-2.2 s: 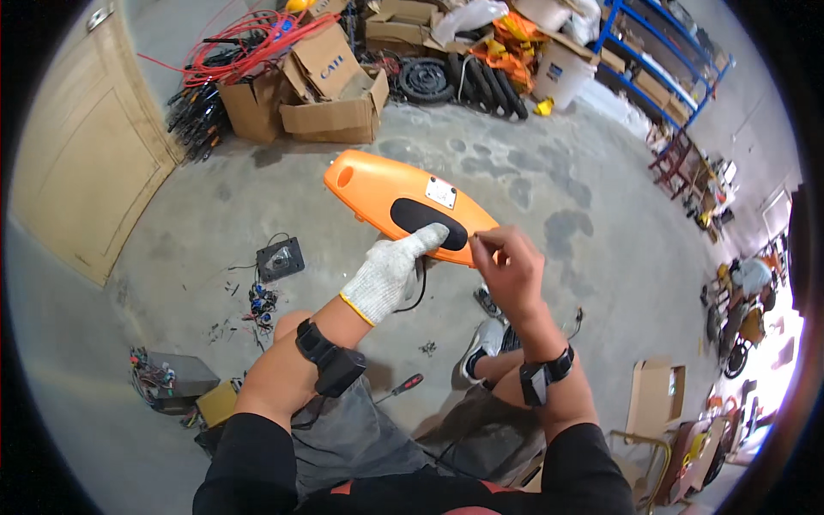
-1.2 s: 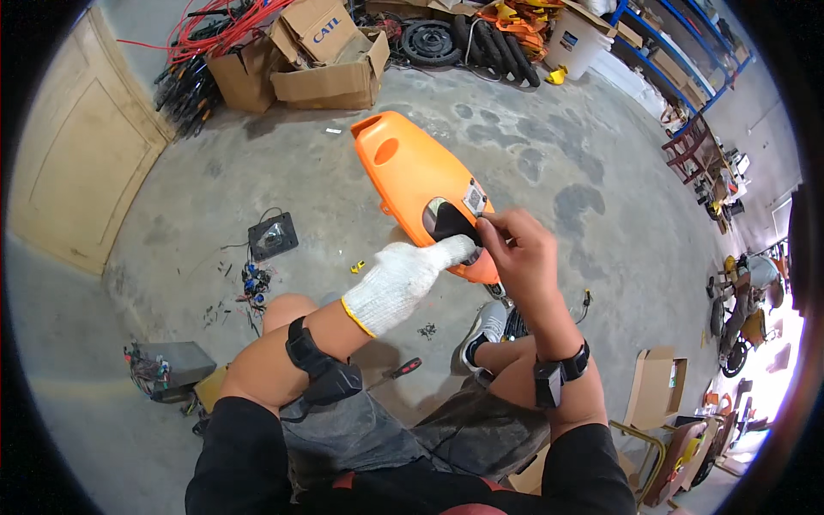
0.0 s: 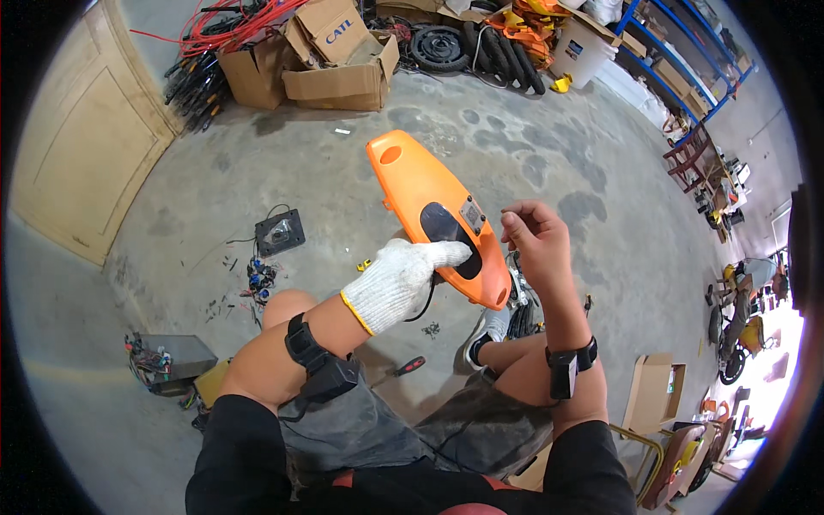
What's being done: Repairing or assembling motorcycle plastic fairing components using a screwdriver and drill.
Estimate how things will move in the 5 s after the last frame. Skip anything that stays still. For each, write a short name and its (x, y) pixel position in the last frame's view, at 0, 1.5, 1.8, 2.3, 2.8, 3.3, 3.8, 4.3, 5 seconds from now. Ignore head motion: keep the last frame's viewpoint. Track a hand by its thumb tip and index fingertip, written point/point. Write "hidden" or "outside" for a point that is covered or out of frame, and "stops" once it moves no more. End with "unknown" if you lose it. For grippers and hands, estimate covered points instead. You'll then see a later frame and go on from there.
orange plastic fairing: (438, 215) (439, 224) (440, 227) (446, 226) (438, 227) (438, 225) (433, 207) (401, 237) (418, 229)
cordless drill: hidden hidden hidden hidden hidden hidden hidden (499, 400) (521, 403)
left hand: (459, 266)/(462, 250) (465, 264)/(467, 263) (459, 272)/(471, 263) (455, 280)/(469, 268) (466, 264)/(464, 268) (455, 260)/(458, 253) (434, 223)/(436, 207) (401, 248)/(402, 235) (426, 242)/(428, 233)
right hand: (503, 215)/(501, 213) (477, 230)/(478, 218) (477, 229)/(480, 221) (478, 229)/(483, 227) (495, 216)/(499, 216) (488, 231)/(486, 212) (588, 359)/(585, 367) (479, 418)/(504, 416) (515, 406)/(524, 407)

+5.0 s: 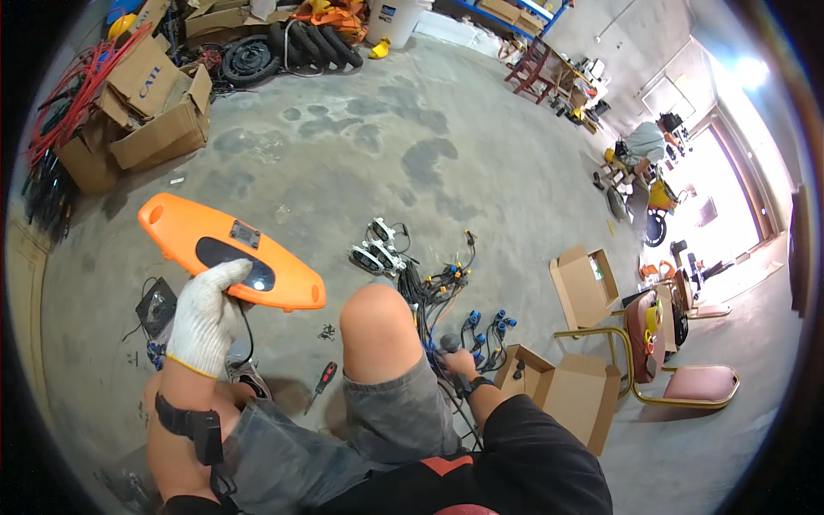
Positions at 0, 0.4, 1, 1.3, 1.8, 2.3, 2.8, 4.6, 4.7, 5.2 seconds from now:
orange plastic fairing: (232, 252) (216, 236) (189, 247) (192, 259) (187, 252) (195, 247) (193, 241) (187, 247) stops
cordless drill: (449, 357) (531, 244) (374, 206) (322, 237) (325, 255) (335, 252) (336, 254) stops
left hand: (242, 261)/(244, 251) (228, 246)/(224, 233) (205, 260)/(206, 247) (214, 278)/(215, 265) (218, 279)/(227, 276) (227, 281)/(234, 281) (233, 284)/(228, 287) (215, 285)/(213, 267) (215, 284)/(214, 268) (211, 279)/(214, 269)
right hand: (445, 362)/(455, 359) (526, 261)/(516, 254) (380, 235)/(345, 183) (331, 281)/(295, 230) (332, 300)/(304, 260) (343, 298)/(314, 258) (345, 298)/(315, 259) (342, 305)/(314, 268) stops

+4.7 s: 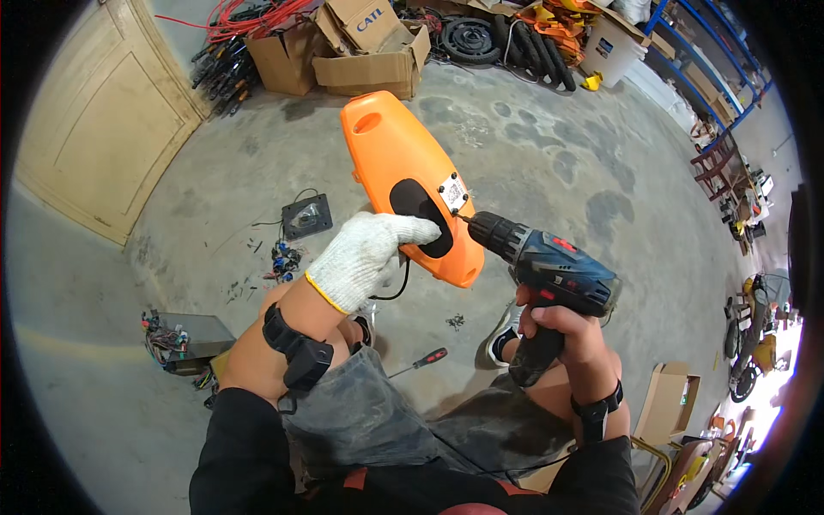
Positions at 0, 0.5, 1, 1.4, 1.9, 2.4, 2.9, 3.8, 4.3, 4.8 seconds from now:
orange plastic fairing: (411, 187) (412, 187) (414, 191) (417, 188) (421, 187) (420, 191) (403, 186) (417, 191) (420, 192) (427, 194)
cordless drill: (550, 276) (552, 274) (553, 275) (552, 279) (550, 281) (536, 287) (551, 274) (552, 274) (548, 283) (551, 284)
left hand: (426, 234)/(429, 218) (433, 230)/(434, 220) (430, 240)/(435, 227) (437, 235)/(436, 232) (439, 240)/(434, 237) (435, 230)/(434, 224) (418, 208)/(414, 202) (431, 216)/(432, 209) (435, 219)/(431, 223) (437, 224)/(432, 222)
right hand: (538, 315)/(527, 271) (541, 317)/(530, 271) (542, 318)/(531, 271) (537, 319)/(528, 279) (531, 325)/(526, 287) (517, 331)/(515, 297) (539, 315)/(532, 276) (535, 316)/(529, 280) (528, 324)/(526, 290) (529, 325)/(526, 284)

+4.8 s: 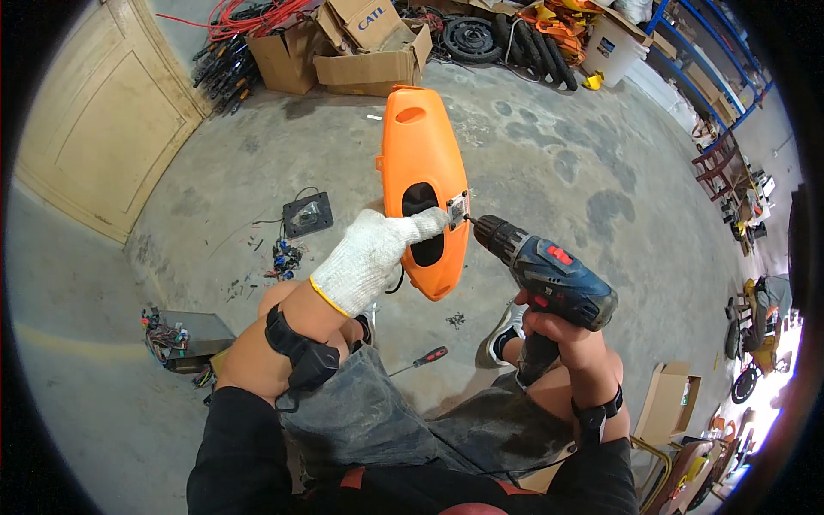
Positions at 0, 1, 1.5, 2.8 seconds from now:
orange plastic fairing: (426, 192) (434, 196) (431, 194) (328, 116)
cordless drill: (551, 282) (559, 277) (561, 277) (623, 275)
left hand: (437, 221)/(432, 220) (450, 223)/(443, 228) (448, 220)/(441, 228) (334, 138)/(339, 136)
right hand: (529, 324)/(526, 282) (539, 323)/(534, 280) (541, 322)/(534, 276) (596, 292)/(598, 271)

